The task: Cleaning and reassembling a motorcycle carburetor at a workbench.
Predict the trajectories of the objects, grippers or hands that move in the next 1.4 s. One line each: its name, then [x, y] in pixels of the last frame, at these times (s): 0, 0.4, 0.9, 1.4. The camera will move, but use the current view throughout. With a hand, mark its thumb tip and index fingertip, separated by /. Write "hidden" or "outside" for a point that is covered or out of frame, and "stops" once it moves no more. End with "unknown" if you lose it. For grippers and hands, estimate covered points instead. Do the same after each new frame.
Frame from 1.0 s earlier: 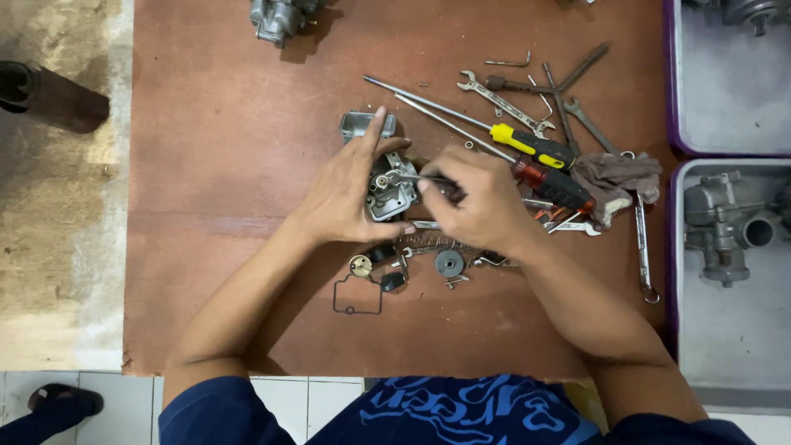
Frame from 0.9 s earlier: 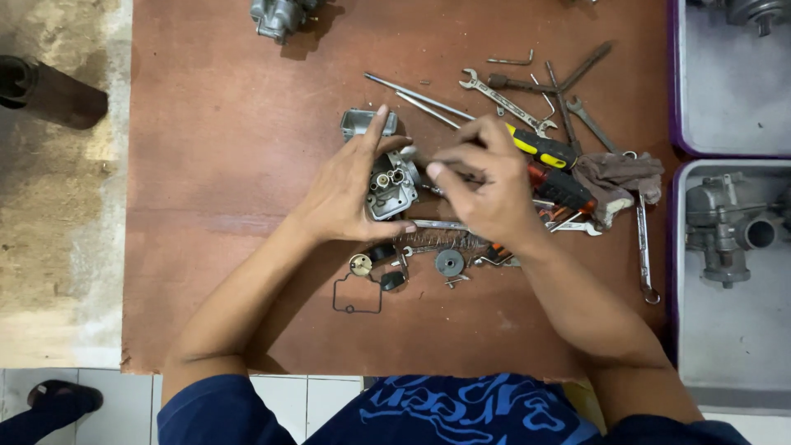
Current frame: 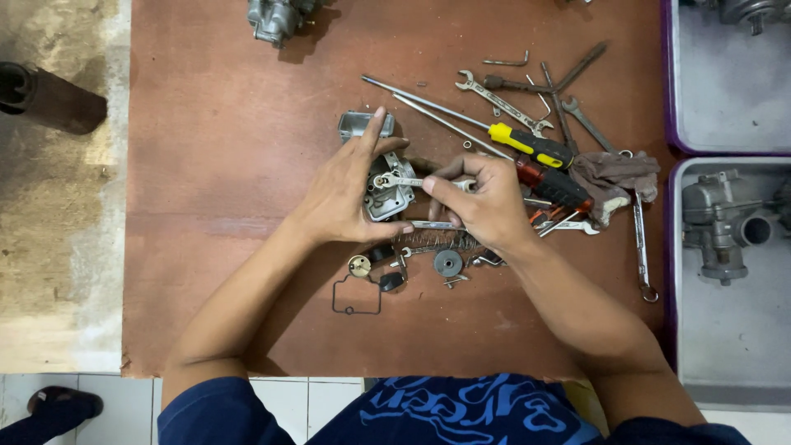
small silver open-end wrench: [425, 183] [414, 207] [406, 211] [403, 216]
left hand: [409, 228]/[376, 108] [408, 225]/[376, 107] [409, 214]/[368, 109] [404, 211]/[365, 112]
right hand: [428, 183]/[432, 182] [418, 206]/[413, 207] [410, 205]/[401, 185] [397, 207]/[392, 201]

